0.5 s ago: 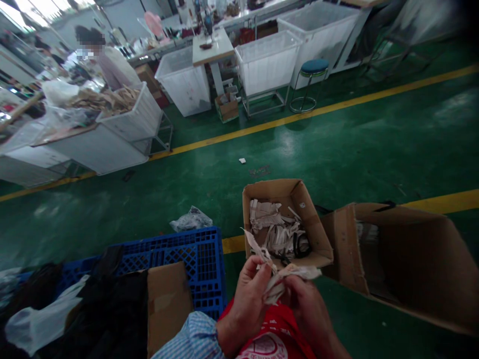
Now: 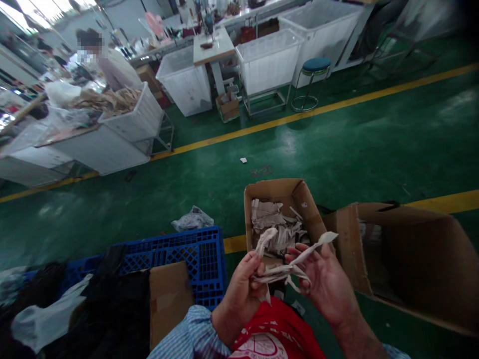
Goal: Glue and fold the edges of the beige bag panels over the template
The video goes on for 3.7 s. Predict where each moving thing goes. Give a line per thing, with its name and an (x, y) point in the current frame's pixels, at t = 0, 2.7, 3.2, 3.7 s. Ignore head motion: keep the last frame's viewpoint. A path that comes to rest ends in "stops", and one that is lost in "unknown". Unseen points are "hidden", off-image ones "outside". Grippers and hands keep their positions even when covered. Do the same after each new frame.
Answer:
long beige fabric strip: (283, 269) outside hidden hidden

